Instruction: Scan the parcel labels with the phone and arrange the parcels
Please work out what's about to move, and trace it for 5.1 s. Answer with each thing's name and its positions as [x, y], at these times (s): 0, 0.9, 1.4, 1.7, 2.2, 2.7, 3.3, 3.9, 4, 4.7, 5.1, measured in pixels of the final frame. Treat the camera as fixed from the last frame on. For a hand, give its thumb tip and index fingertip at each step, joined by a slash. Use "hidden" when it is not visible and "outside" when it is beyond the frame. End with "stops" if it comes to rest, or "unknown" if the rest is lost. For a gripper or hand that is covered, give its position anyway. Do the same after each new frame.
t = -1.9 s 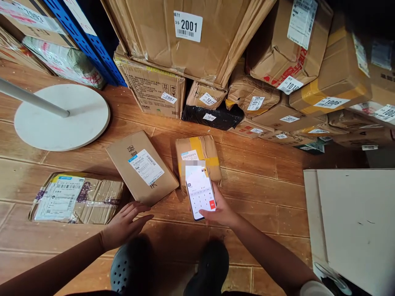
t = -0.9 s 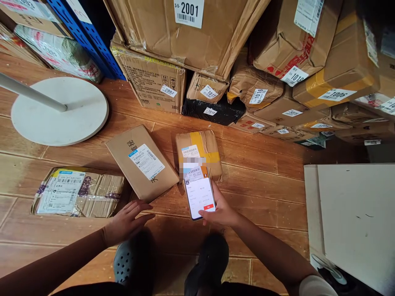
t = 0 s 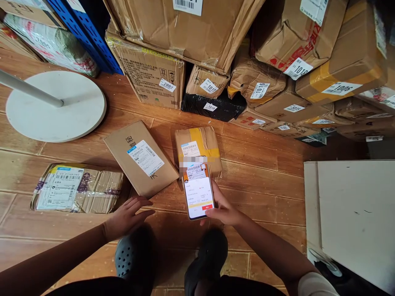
smartphone: [198, 191] [189, 202] [156, 205] [143, 187] [142, 184] [145, 185] [160, 188] [165, 191] [166, 192] [184, 193] [180, 202]
plain brown cardboard box with label: [141, 160] [144, 157] [156, 155] stops
left hand: [144, 214]/[154, 212] [142, 197]/[153, 171] [134, 199]/[140, 187] [127, 211]/[135, 207] [126, 210]/[135, 207] [127, 211]/[136, 207] [130, 214]/[139, 212] [133, 215]/[141, 214] [133, 215]/[141, 214] [84, 210]/[61, 191] [77, 211]/[58, 191]
right hand: [203, 214]/[200, 180] [195, 225]/[193, 189] [157, 227]/[163, 190] [142, 205]/[150, 175] [143, 200]/[148, 173] [147, 207]/[151, 175] [161, 194]/[163, 185] [164, 210]/[171, 180] [165, 214]/[171, 180] [182, 216]/[191, 180] [182, 223]/[189, 187]

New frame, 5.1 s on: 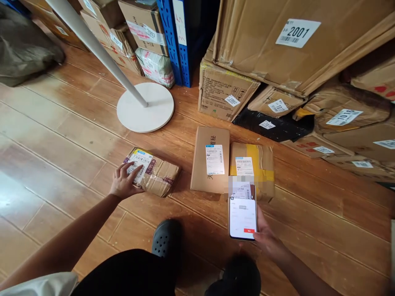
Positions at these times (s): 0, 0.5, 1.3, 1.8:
smartphone: [243, 210] [168, 213] [133, 188] [127, 190]
worn cardboard parcel with purple tape: [151, 171] [161, 161] [151, 162] [151, 162]
left hand: [147, 186]/[141, 167] [143, 173]/[136, 165] [122, 180]/[120, 179] [122, 181]/[121, 180]
right hand: [253, 232]/[248, 198] [169, 232]/[171, 202] [131, 198]/[139, 181] [126, 199]/[136, 181]

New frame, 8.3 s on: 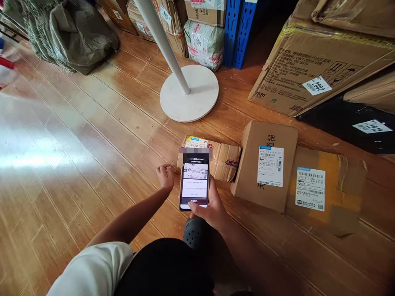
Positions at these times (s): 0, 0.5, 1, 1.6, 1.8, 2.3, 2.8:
smartphone: [195, 180] [196, 182] [199, 182] [201, 182] [220, 175] [233, 167] [231, 170]
right hand: [185, 208]/[198, 176] [199, 188]/[195, 180] [197, 196]/[202, 177] [201, 203]/[207, 176] [218, 194]/[224, 170] [228, 186]/[236, 165] [226, 188]/[235, 167]

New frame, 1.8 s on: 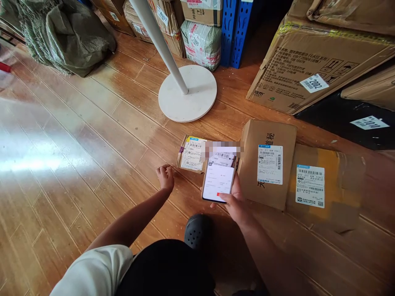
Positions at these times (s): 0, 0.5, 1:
smartphone: [220, 174] [232, 166] [231, 169]
right hand: [218, 193]/[224, 169] [228, 184]/[235, 163] [226, 187]/[234, 165]

